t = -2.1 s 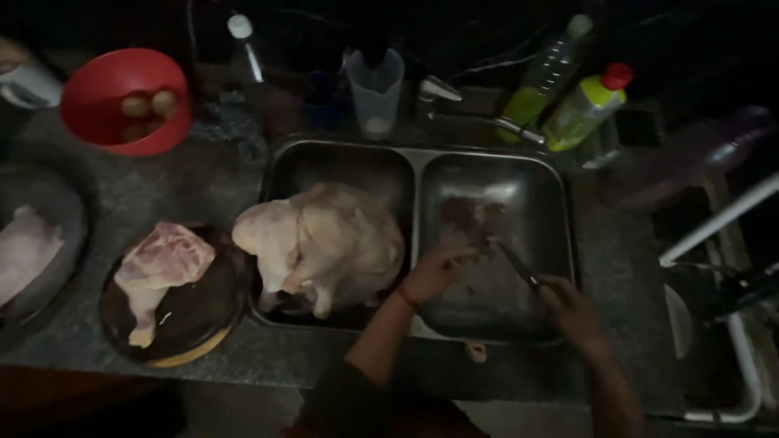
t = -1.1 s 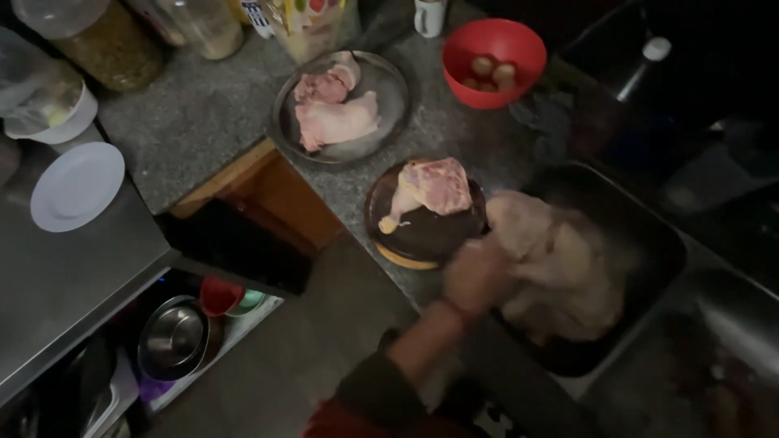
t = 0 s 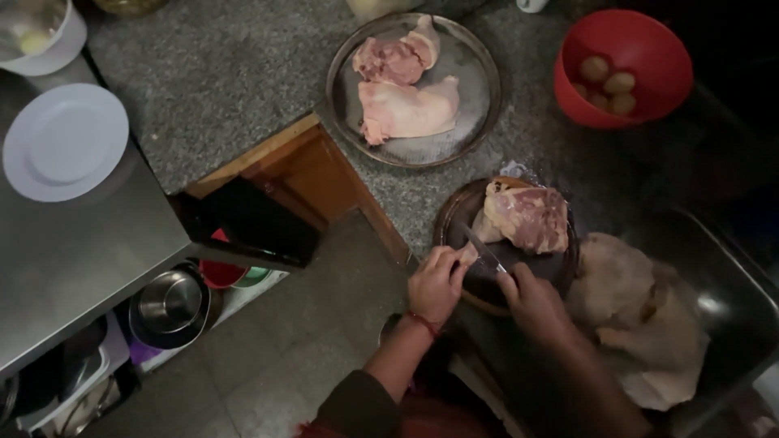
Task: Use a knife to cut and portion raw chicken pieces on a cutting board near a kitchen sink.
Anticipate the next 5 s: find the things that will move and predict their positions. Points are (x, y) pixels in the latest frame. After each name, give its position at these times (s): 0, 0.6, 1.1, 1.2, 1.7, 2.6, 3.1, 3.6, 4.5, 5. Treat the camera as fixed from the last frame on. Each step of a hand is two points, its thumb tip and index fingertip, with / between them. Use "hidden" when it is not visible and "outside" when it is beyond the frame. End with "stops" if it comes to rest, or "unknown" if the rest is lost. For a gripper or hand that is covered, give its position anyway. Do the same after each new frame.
kitchen knife with dark handle: (489, 257) (486, 259) (480, 257) (482, 258) (484, 262) (474, 255) (485, 269) (513, 294) (694, 392) outside
left hand: (465, 264)/(458, 254) (463, 261)/(462, 252) (464, 225)/(462, 217) (496, 177)/(488, 151) (580, 160)/(576, 88) (477, 257)/(468, 245) (472, 254)/(467, 249) (465, 262)/(466, 253) (480, 256)/(478, 247) outside
right hand: (502, 276)/(513, 277) (494, 275)/(511, 276) (483, 276)/(501, 272) (482, 274)/(500, 270) (483, 278)/(500, 273) (479, 273)/(496, 270) (491, 287)/(508, 286) (525, 320)/(547, 317) (681, 419)/(673, 437) outside

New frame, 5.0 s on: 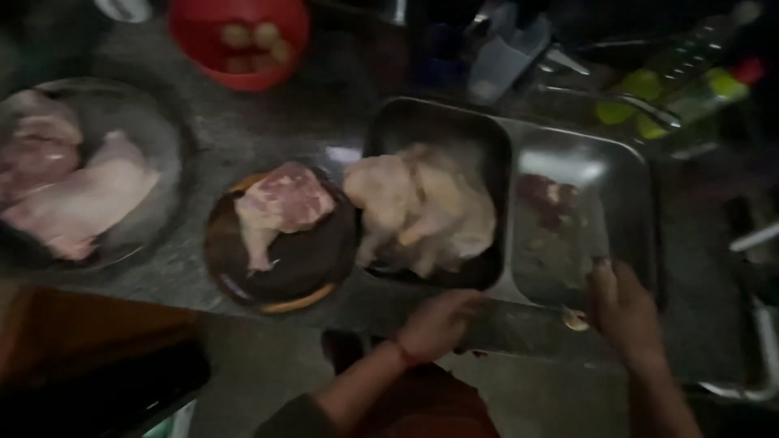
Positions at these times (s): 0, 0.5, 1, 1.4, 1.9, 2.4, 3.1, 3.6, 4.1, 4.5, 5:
kitchen knife with dark handle: (596, 243) (471, 213) (421, 221) (361, 249) (337, 266) (274, 275) (239, 280) (258, 269) (255, 332) (287, 260) (318, 258)
raw chicken leg quarter: (280, 207) (279, 206) (317, 204) (290, 220) (271, 225) (269, 226) (263, 227) (273, 231) (283, 224) (289, 220) (291, 224)
left hand: (462, 330)/(484, 300) (285, 267)/(243, 240) (276, 251)/(281, 258) (238, 282)/(255, 276) (242, 290)/(238, 293) (232, 296)/(231, 296) (230, 308)/(209, 303) (251, 288)/(236, 274) (261, 284)/(237, 268) (255, 294)/(234, 275) (248, 289)/(233, 276)
right hand: (600, 268)/(594, 284) (479, 242)/(491, 249) (439, 246)/(445, 247) (383, 271)/(400, 274) (358, 286)/(368, 279) (296, 287)/(296, 275) (238, 289)/(272, 275) (271, 273)/(289, 292) (261, 339)/(267, 329) (291, 273)/(298, 269) (332, 266)/(330, 281)

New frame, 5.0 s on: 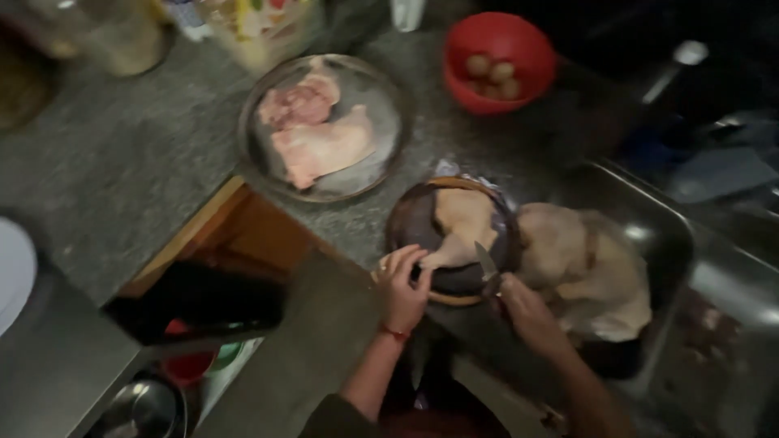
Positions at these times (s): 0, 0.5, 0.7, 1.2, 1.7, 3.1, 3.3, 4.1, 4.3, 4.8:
kitchen knife with dark handle: (491, 270) outside outside outside outside hidden hidden (591, 241) (518, 261) (469, 257)
raw chicken leg quarter: (463, 231) (473, 233) (473, 233) (473, 233) (473, 233) (473, 233) (467, 219) (467, 245) stops
left hand: (429, 268)/(424, 253) (628, 267)/(624, 266) outside outside outside (531, 304)/(530, 272) (492, 261)/(482, 223) (450, 263)/(430, 227) (449, 269)/(442, 224) (448, 265)/(434, 225)
right hand: (504, 283)/(489, 295) outside/(764, 366) outside outside outside unknown

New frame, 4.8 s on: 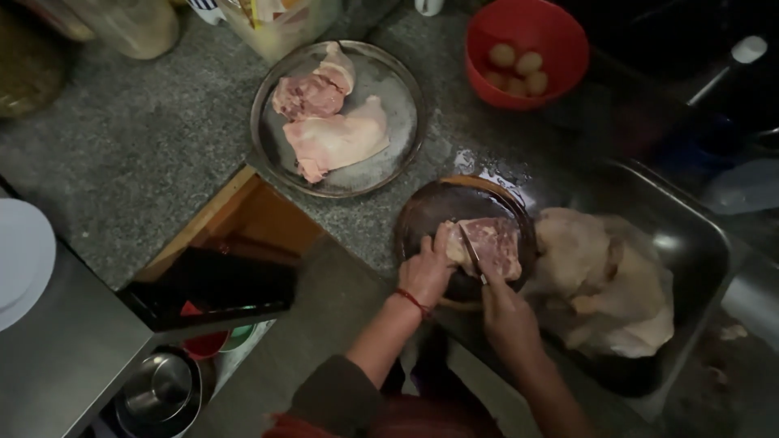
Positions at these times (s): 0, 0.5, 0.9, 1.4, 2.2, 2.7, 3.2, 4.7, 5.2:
kitchen knife with dark handle: (476, 262) (456, 229) (455, 229) (507, 248) (603, 283) (493, 274) (475, 267) (513, 282) (502, 268)
left hand: (455, 266)/(442, 224) (440, 255)/(439, 222) (442, 256)/(441, 228) (457, 255)/(440, 216) (523, 305)/(507, 279) (468, 278)/(447, 238) (457, 276)/(443, 240) (481, 244)/(452, 233) (463, 243)/(451, 237)
right hand: (485, 291)/(483, 260) (468, 264)/(466, 242) (469, 273)/(466, 249) (526, 351)/(528, 321) (605, 323)/(607, 298) (513, 310)/(514, 287) (483, 290)/(486, 270) (514, 313)/(519, 289) (509, 304)/(515, 284)

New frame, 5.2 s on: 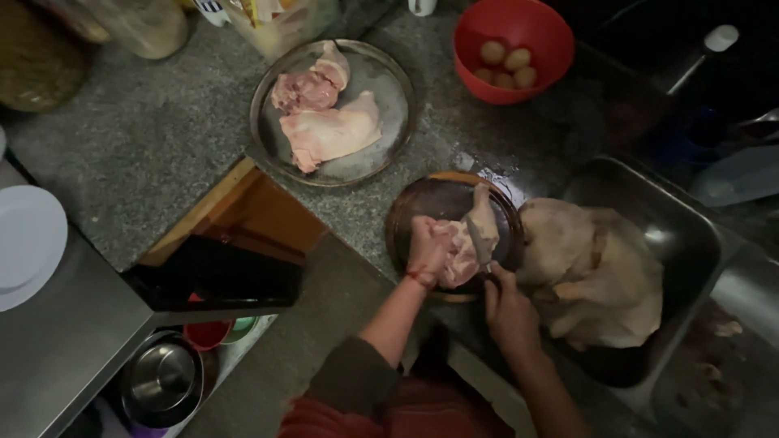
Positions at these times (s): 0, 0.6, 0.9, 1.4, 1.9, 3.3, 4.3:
kitchen knife with dark handle: (482, 252) (548, 251) (547, 259) (494, 241) (578, 281) (604, 295) (440, 250)
raw chicken leg quarter: (465, 243) (463, 218) (391, 148) (373, 120) stops
raw chicken leg quarter: hidden hidden hidden hidden hidden (491, 212) (441, 210)
left hand: (447, 229)/(435, 223) (439, 208)/(430, 194) (373, 147)/(359, 131) (351, 140)/(337, 117) (391, 175)/(407, 159) (447, 217)/(459, 228) (412, 255)/(410, 247)
right hand: (488, 286)/(494, 267) (555, 276)/(557, 260) (555, 280)/(557, 263) (507, 274)/(512, 257) (573, 313)/(586, 299) (614, 331)/(623, 308) (451, 259)/(460, 264)

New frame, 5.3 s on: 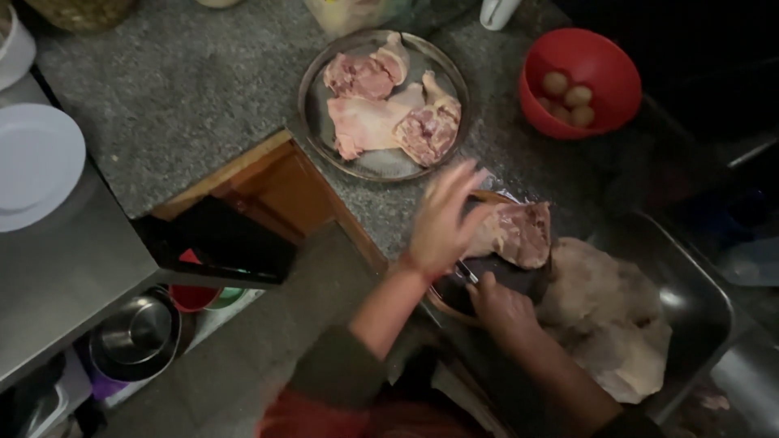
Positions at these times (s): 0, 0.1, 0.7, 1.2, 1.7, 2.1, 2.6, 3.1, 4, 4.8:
kitchen knife with dark handle: (467, 273) (468, 276) (457, 271) (461, 267) (466, 285) (456, 275) (458, 272) (451, 257) (586, 302) (475, 280)
raw chicken leg quarter: (509, 234) (509, 234) (509, 234) (509, 234) (509, 234) (504, 250) (491, 223) (488, 221) (571, 238) (516, 253)
left hand: (495, 211)/(487, 175) (539, 202)/(531, 151) (530, 212)/(532, 164) (543, 199)/(551, 146) (464, 248)/(454, 223) (443, 269)/(442, 259) (442, 262)/(440, 255) (438, 259)/(435, 255) (496, 241)/(489, 240) (449, 276)/(441, 253)
right hand: (470, 291)/(489, 289) (470, 292)/(489, 291) (466, 293)/(484, 294) (463, 293)/(477, 278) (464, 297)/(479, 293) (456, 292)/(476, 291) (462, 291)/(481, 292) (456, 283)/(473, 282) (581, 323)/(576, 333) (476, 304)/(492, 311)

